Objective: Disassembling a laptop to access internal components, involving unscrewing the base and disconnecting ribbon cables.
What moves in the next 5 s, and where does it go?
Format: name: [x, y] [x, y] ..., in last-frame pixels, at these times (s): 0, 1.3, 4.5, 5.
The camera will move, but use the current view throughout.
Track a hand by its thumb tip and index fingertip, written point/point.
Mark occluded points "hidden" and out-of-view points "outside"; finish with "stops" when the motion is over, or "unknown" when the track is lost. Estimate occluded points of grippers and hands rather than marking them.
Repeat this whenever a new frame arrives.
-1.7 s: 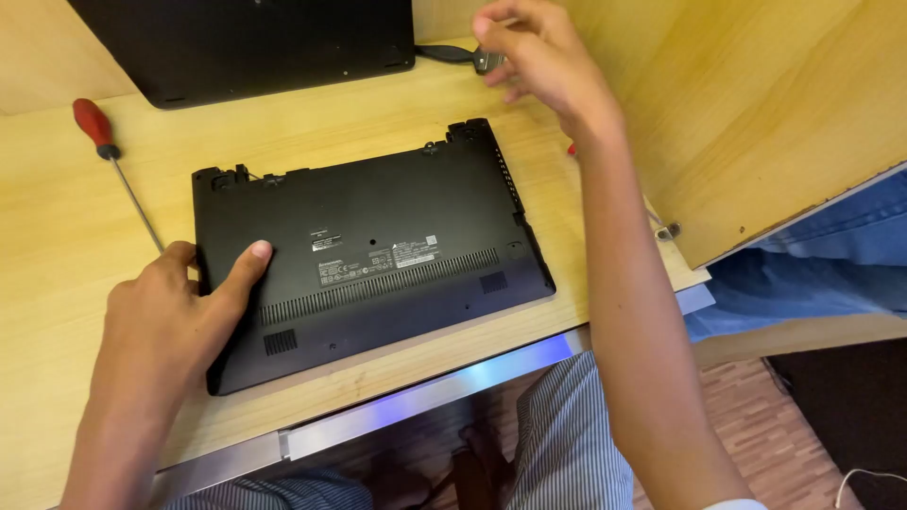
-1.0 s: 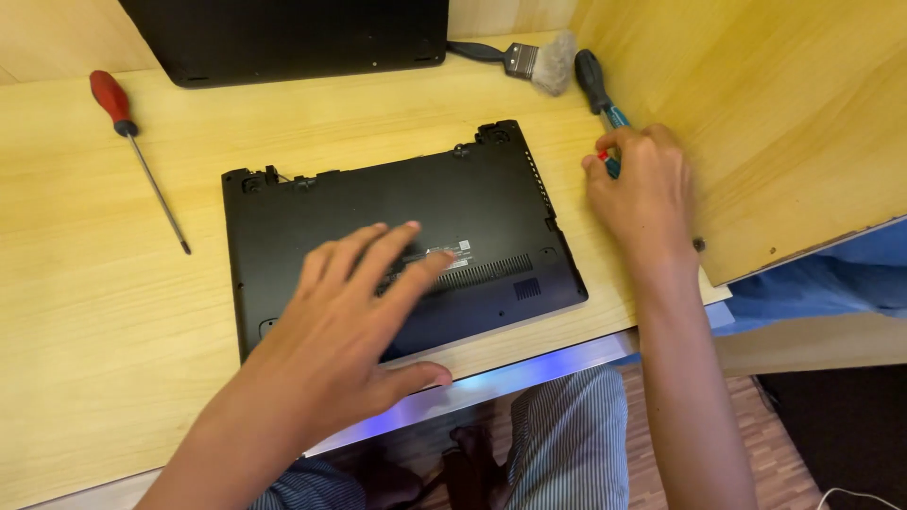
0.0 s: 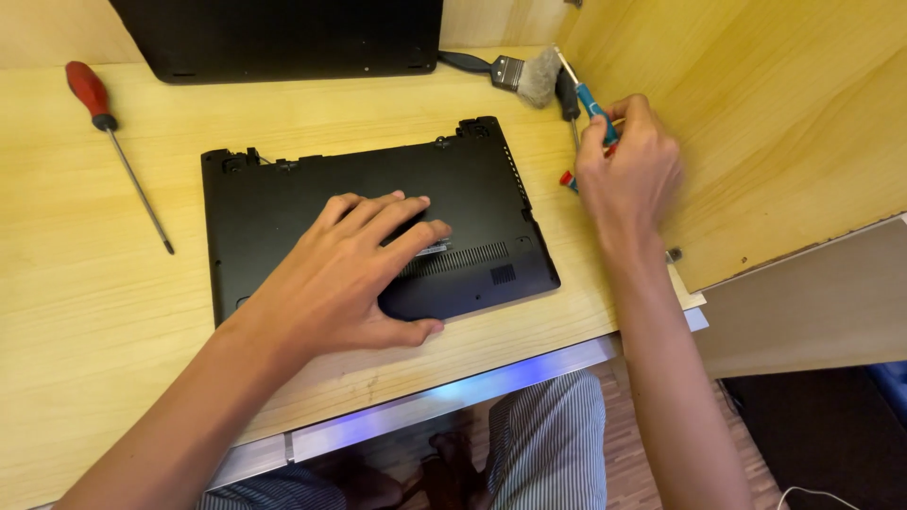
black laptop bottom cover: [380, 234] [334, 177] hidden hidden
laptop base with motherboard: [383, 245] [339, 189] [368, 272] [368, 272]
small blue screwdriver with red cap: [591, 105] [493, 252] [497, 302] [494, 301]
left hand: [438, 328]/[441, 234] [394, 260]/[374, 185] unknown
right hand: [602, 120]/[608, 129] [490, 242]/[509, 260] [499, 307]/[509, 333] [497, 308]/[505, 334]

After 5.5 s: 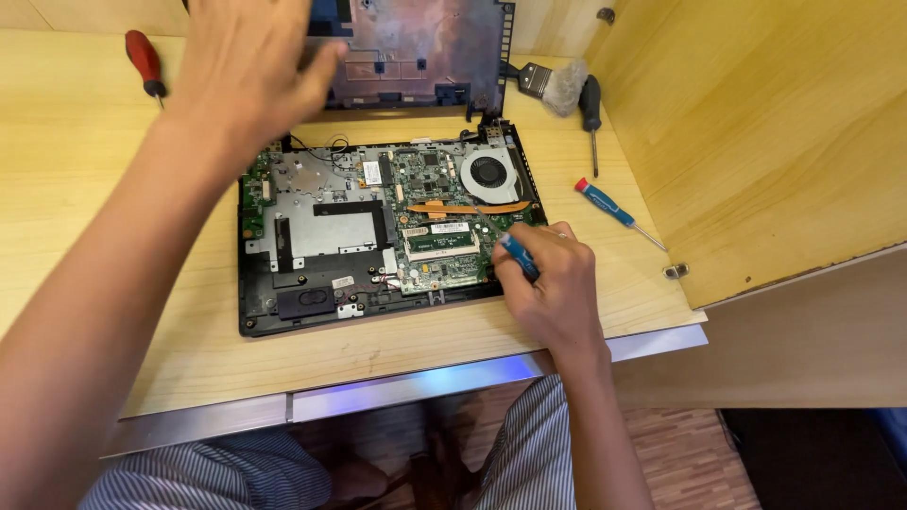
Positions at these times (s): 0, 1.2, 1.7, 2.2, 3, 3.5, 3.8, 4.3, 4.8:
small blue screwdriver with red cap: [514, 252] [600, 138] [587, 139] stops
small blue screwdriver with red cap: [616, 211] [616, 211] [608, 140] [485, 110] [371, 113] stops
right hand: [504, 248]/[517, 273] [596, 168]/[605, 183] [605, 145]/[610, 138] outside/[503, 51] [369, 57]/[388, 117] [368, 58]/[403, 115] [368, 58]/[401, 116] [368, 54]/[397, 116] [376, 48]/[397, 117]

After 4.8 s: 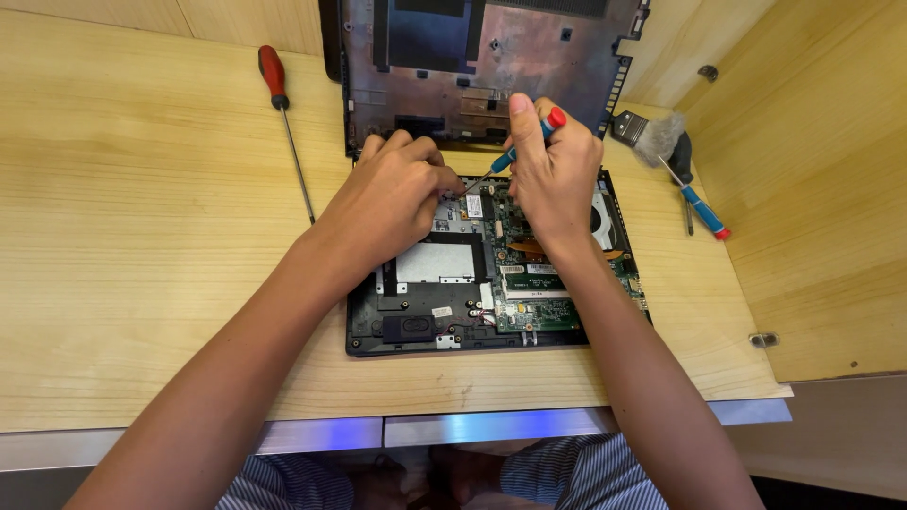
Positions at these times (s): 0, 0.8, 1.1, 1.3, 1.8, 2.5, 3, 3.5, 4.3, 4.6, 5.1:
small blue screwdriver with red cap: [507, 157] [504, 124] [497, 129] [498, 121] [495, 129] [501, 129] [483, 136] [255, 88] [464, 161] [365, 111] [321, 195]
long red-handled screwdriver: [281, 103] [281, 103] [281, 103] [281, 103] [281, 103] [281, 103] [281, 103] [282, 104] [501, 155] [595, 130] [559, 69]
left hand: [430, 187]/[465, 188] [483, 155]/[499, 150] [491, 159]/[477, 156] [500, 150]/[503, 128] [497, 157]/[482, 140] [497, 157]/[493, 138] [484, 159]/[455, 161] [270, 107]/[246, 101] [483, 175]/[456, 190] [388, 130]/[376, 140] [340, 164]/[309, 182]
right hand: [519, 97]/[519, 161] [477, 105]/[474, 95] [476, 123]/[484, 80] [488, 122]/[479, 75] [490, 122]/[486, 106] [484, 126]/[479, 106] [477, 154]/[460, 105] [486, 153]/[483, 147] [538, 118]/[512, 88] [648, 71]/[628, 83] outside/[595, 36]

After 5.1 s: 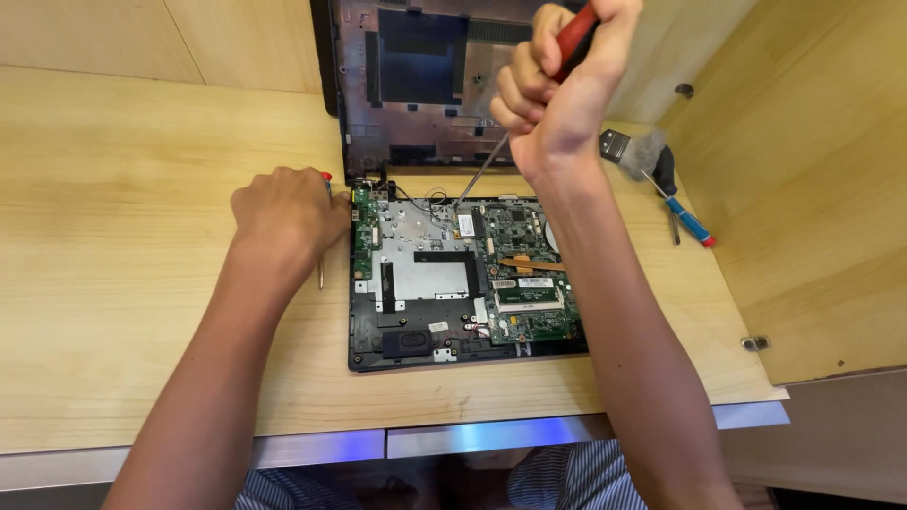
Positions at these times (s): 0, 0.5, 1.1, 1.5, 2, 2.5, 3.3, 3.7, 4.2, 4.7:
small blue screwdriver with red cap: [325, 220] [329, 195] [325, 218] stops
long red-handled screwdriver: [531, 99] [532, 104] [534, 102] [505, 114] [481, 116] [507, 122] [478, 120] [487, 108] [496, 103] [479, 94]
left hand: [342, 191]/[314, 208] [344, 202]/[312, 214] [347, 210]/[307, 226] [381, 175]/[353, 175] [489, 147]/[503, 144] [521, 157]/[510, 154] [485, 170]/[466, 171] [489, 174]/[489, 160] [490, 178]/[487, 161] [482, 170]/[465, 166]
right hand: outside/[561, 70] [612, 4]/[565, 79] [611, 4]/[566, 77] [553, 2]/[505, 75] [505, 7]/[473, 46] [532, 60]/[520, 23] [484, 120]/[481, 82] [492, 110]/[474, 89] [498, 109]/[486, 81] [495, 175]/[483, 171]

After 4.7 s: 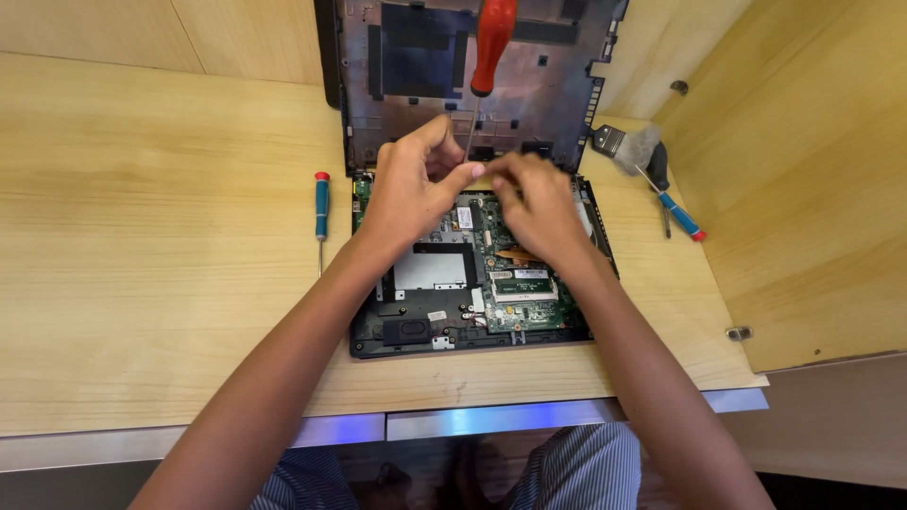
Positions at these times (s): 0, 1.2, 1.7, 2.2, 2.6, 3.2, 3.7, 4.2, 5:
long red-handled screwdriver: [480, 92] [513, 115] [579, 87] [631, 88] [545, 119] [582, 104] [551, 106] [545, 106] [613, 84]
small wireless card with white label: [465, 218] [465, 218] [465, 218] [465, 218] [465, 218] [465, 218] [469, 217] [460, 195] hidden
left hand: [483, 166]/[466, 162] [490, 171]/[494, 174] [452, 191]/[479, 170] [345, 123]/[354, 122] [184, 168]/[163, 148] [377, 156]/[374, 147] [467, 234]/[454, 199] [464, 214]/[442, 186] [429, 146]/[392, 105]
right hand: [495, 171]/[483, 167] [500, 98]/[510, 75] [572, 72]/[581, 57] [627, 63]/[620, 61] [523, 107]/[532, 106] [562, 97]/[579, 76] [538, 99]/[555, 70] [520, 101]/[541, 80] [584, 80]/[610, 53]

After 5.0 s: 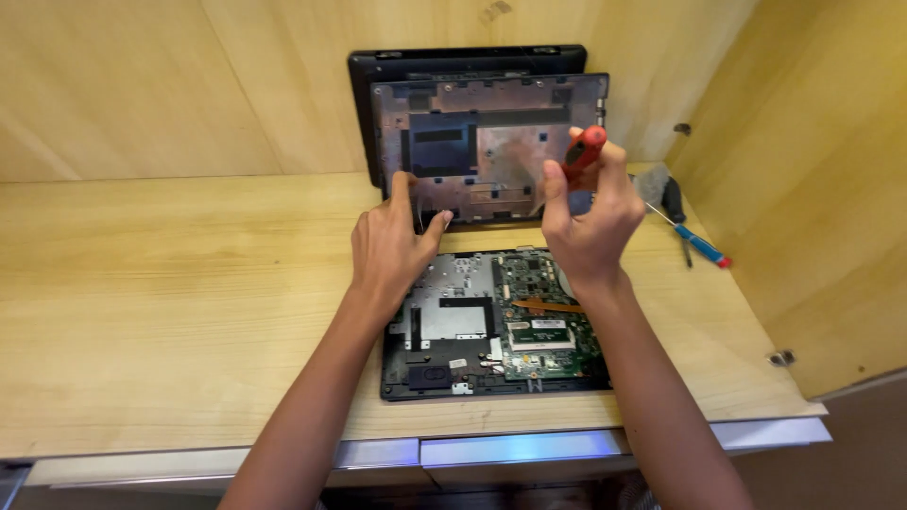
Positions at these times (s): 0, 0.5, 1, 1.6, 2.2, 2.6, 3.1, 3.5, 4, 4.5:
long red-handled screwdriver: [578, 163] [611, 179] [599, 206] [629, 204] [718, 188] [718, 187] [707, 183] [687, 184] [695, 193] [674, 180]
copper heat pipe with heatsink: [556, 306] [556, 306] [556, 306] [566, 306] [576, 299] [592, 281] [363, 245] [273, 284] [298, 284] [317, 283]
left hand: [447, 222]/[416, 192] [493, 241]/[484, 226] [508, 288]/[523, 292] [530, 327]/[524, 283] [546, 318]/[537, 297] [554, 294]/[555, 264] [323, 263]/[307, 236] [226, 307]/[212, 297] [253, 303]/[243, 283] [520, 267]/[529, 250]
right hand: [553, 162]/[573, 140] [596, 170]/[608, 151] [588, 197]/[606, 170] [628, 190]/[651, 160] [715, 157]/[730, 150] [713, 156]/[732, 145] [704, 156]/[721, 143] [676, 161]/[697, 144] [696, 191]/[684, 165] [666, 176]/[659, 157]

